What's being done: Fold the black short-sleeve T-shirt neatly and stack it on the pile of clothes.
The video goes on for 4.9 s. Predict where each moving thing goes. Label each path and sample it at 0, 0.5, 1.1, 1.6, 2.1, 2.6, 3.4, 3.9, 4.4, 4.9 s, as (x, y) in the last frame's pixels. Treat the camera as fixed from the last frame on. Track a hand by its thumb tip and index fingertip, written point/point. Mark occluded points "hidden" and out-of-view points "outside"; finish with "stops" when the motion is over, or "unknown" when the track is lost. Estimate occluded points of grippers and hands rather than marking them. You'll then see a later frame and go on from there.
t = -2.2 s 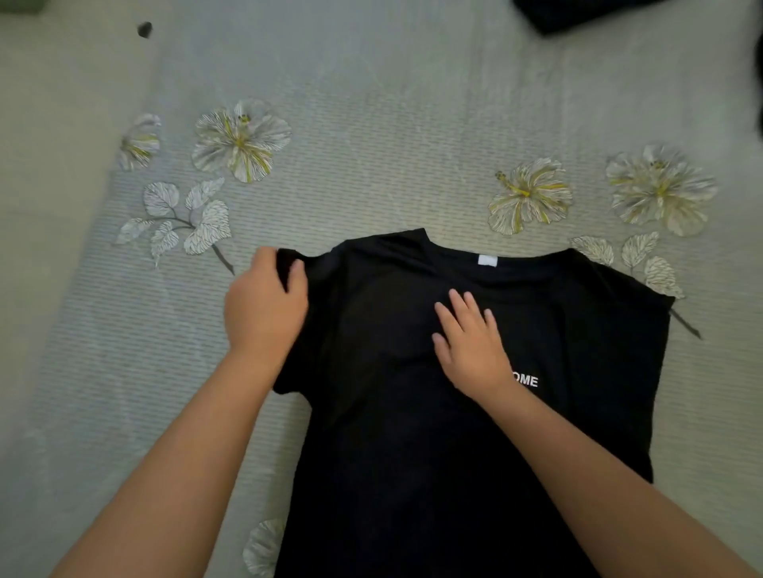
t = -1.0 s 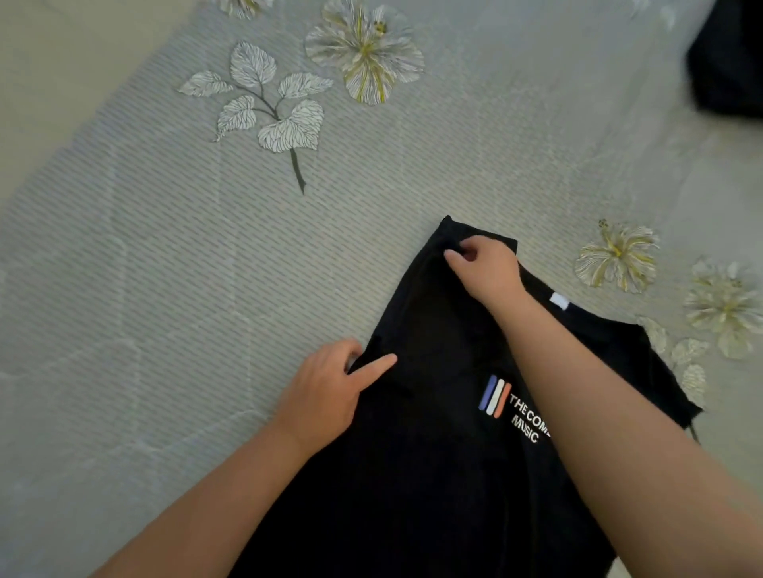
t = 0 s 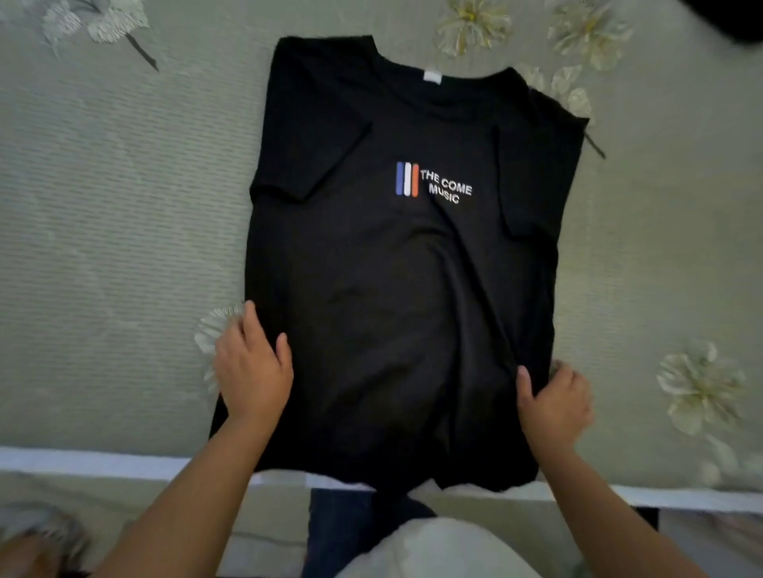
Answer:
black short-sleeve T-shirt: (403, 268) (408, 290) (400, 285) (399, 300) (389, 291) (399, 292) (406, 299) (393, 394) (426, 345) (423, 243)
left hand: (279, 344)/(246, 313) (212, 417)/(217, 370) (264, 477)/(305, 425) (301, 495)/(312, 452) (353, 499)/(394, 440) (349, 489)/(395, 441) (225, 504)/(246, 444) outside/(207, 517) (211, 328)/(236, 267) (281, 108)/(295, 58)
right hand: (524, 376)/(554, 376) (571, 413)/(581, 406) (525, 483)/(507, 447) (557, 511)/(521, 470) (539, 528)/(522, 483) (493, 473)/(471, 446) (542, 505)/(514, 462) outside/(510, 533) (612, 364)/(618, 305) (581, 184)/(584, 137)

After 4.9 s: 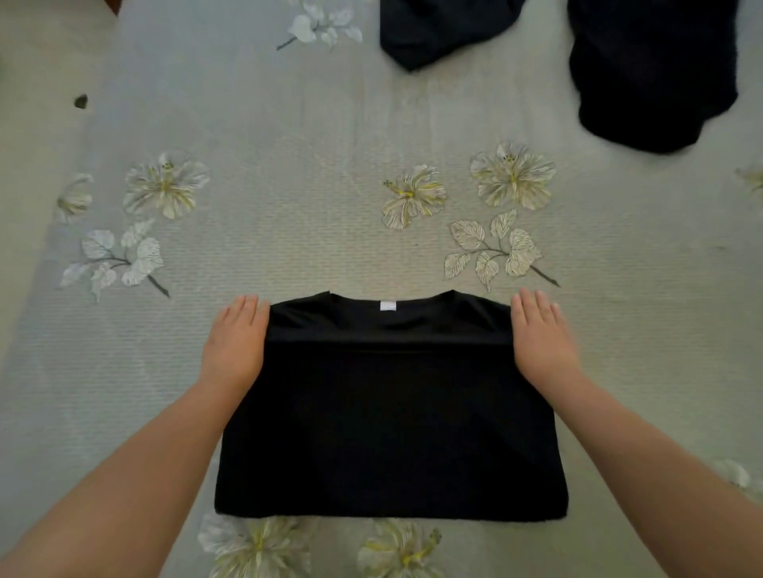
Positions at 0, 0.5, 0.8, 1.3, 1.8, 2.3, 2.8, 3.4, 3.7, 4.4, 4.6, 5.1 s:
black short-sleeve T-shirt: (391, 405) (393, 382) (395, 378) (401, 384) (401, 366) (410, 412) (388, 409) (464, 474) (446, 476) (430, 463) (431, 459) (522, 429)
left hand: (251, 324)/(260, 282) (254, 280)/(240, 243) (319, 327)/(320, 322) (301, 321)/(287, 290) (231, 458)/(226, 454) (209, 544)/(210, 533) (428, 450)/(450, 404) (544, 348)/(548, 338) (458, 397)/(470, 389) (341, 516)/(383, 472) (356, 468)/(403, 462) (516, 413)/(571, 391)
right hand: (527, 327)/(518, 284) (522, 288)/(534, 249) (505, 281)/(509, 269) (505, 321)/(522, 299) (553, 469)/(564, 460) (613, 527)/(606, 509) (543, 500)/(579, 503) (691, 482)/(698, 483) outside/(627, 575) outside outside outside

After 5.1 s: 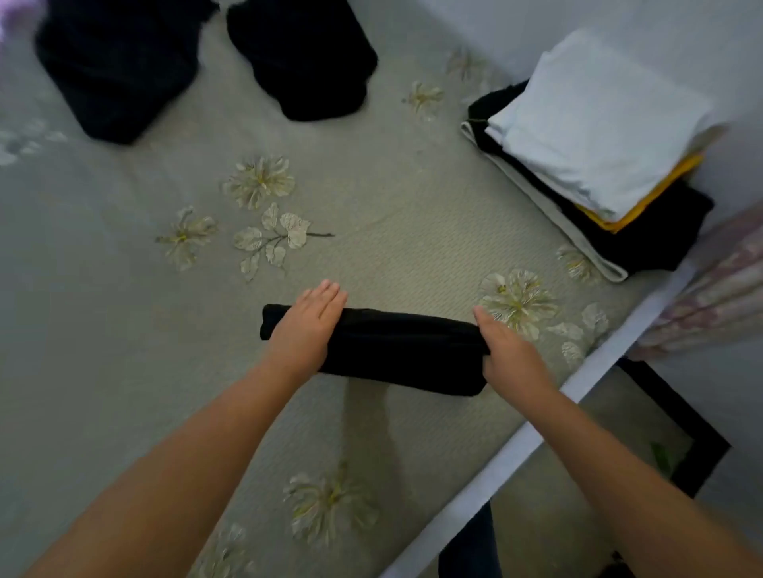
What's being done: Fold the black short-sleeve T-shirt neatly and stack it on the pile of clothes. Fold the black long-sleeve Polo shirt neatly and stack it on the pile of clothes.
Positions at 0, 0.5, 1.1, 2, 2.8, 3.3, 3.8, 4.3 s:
black short-sleeve T-shirt: (387, 348) (578, 100) (575, 140) stops
black long-sleeve polo shirt with orange collar lining: (304, 54) (304, 54) (304, 54) (304, 54) (362, 127) (439, 223) (455, 304) (460, 304)
left hand: (307, 330)/(332, 291) outside (510, 160)/(508, 146) (323, 191)/(293, 187) (338, 208)/(314, 187) (439, 297)/(430, 297) (356, 295)/(332, 292) (420, 361)/(397, 333)
right hand: (485, 346)/(477, 297) outside (591, 217)/(592, 191) (345, 122)/(347, 85) (417, 213)/(417, 212) (528, 298)/(524, 297) (508, 210)/(504, 210) (474, 286)/(449, 262)

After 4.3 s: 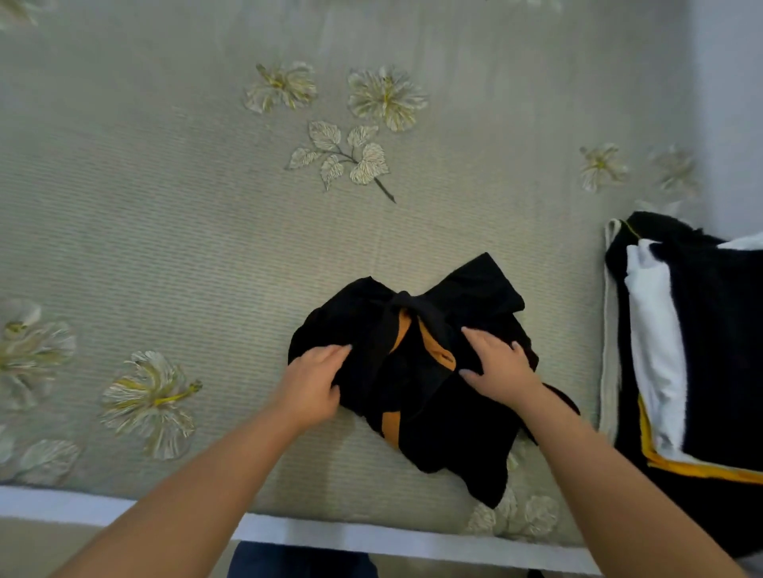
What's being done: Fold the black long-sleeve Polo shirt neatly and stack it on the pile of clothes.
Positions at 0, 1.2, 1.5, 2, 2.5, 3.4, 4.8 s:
black long-sleeve polo shirt with orange collar lining: (429, 369) (456, 359) (455, 387) (438, 377) (444, 368) (473, 364) outside
left hand: (341, 378)/(349, 334) (396, 273)/(394, 303) (379, 303)/(382, 290) (380, 408)/(381, 397) (378, 305)/(375, 273) (385, 189)/(384, 192) unknown
right hand: (459, 367)/(462, 324) (581, 435)/(599, 455) (565, 426)/(553, 414) (516, 388)/(523, 370) (529, 343)/(544, 338) (632, 294)/(622, 289) (514, 89)/(497, 71)

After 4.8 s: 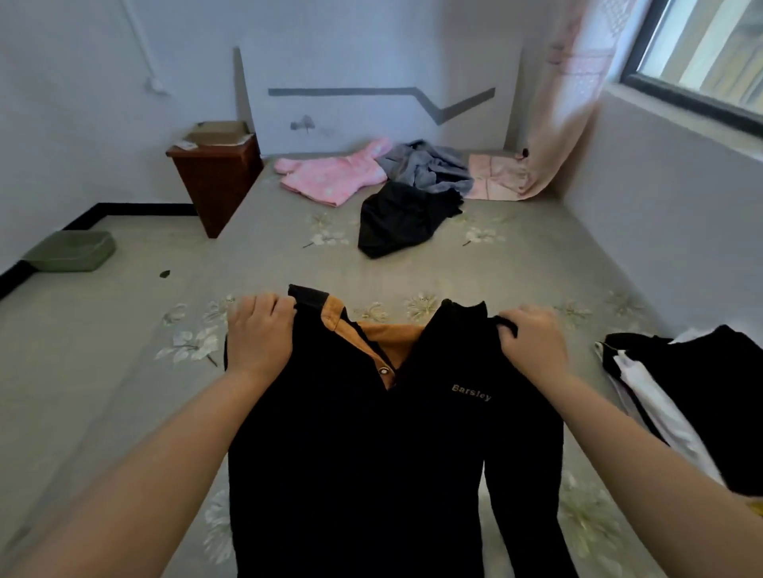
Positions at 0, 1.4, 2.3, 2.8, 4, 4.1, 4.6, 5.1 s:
black long-sleeve polo shirt with orange collar lining: (376, 465) (376, 404) (378, 401) (370, 413) (380, 392) (374, 408) (377, 427) (368, 412)
left hand: (292, 312)/(283, 319) (351, 333)/(339, 328) (362, 347)/(354, 331) (417, 407)/(415, 389) (337, 383)/(329, 373) (321, 385)/(311, 380) (366, 370)/(361, 370) (299, 369)/(318, 361)
right hand: (503, 323)/(496, 318) (409, 331)/(425, 337) (437, 356)/(444, 349) (527, 390)/(530, 393) (417, 340)/(415, 333) (385, 350)/(382, 340) (423, 401)/(423, 387) (437, 385)/(439, 390)

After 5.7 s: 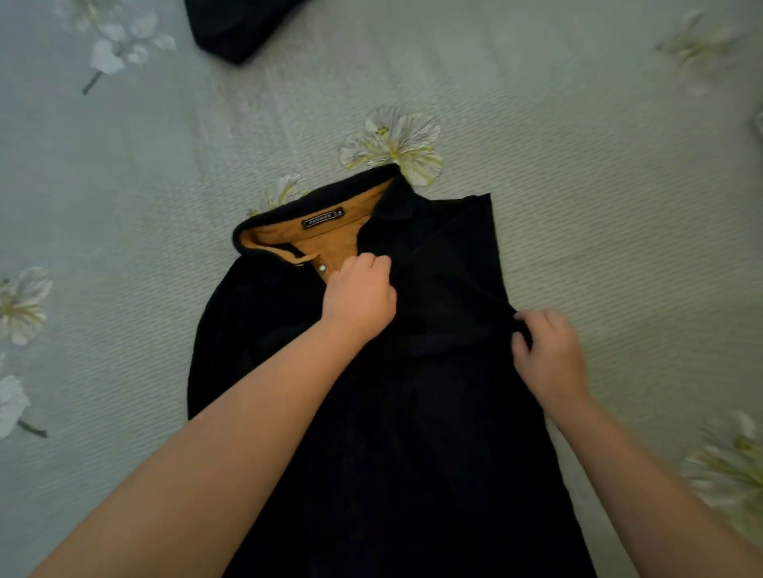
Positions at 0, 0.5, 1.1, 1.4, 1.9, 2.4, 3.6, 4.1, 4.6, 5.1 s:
black long-sleeve polo shirt with orange collar lining: (387, 411) (443, 374) (436, 389) (410, 404) (364, 442) (348, 434) (328, 486) (290, 565) (180, 549) (257, 532)
left hand: (385, 278)/(382, 259) (505, 185)/(499, 200) (477, 241)/(468, 214) (364, 337)/(336, 307) (233, 418)/(249, 403) (194, 380)/(179, 373) (232, 452)/(188, 438) outside outside outside
right hand: (522, 340)/(518, 322) (575, 329)/(560, 331) (571, 332)/(575, 311) (526, 329)/(525, 311) (407, 292)/(395, 283) (360, 339)/(356, 293) (353, 394)/(344, 364) (190, 435)/(174, 421) (116, 382)/(127, 369) (191, 452)/(165, 440)

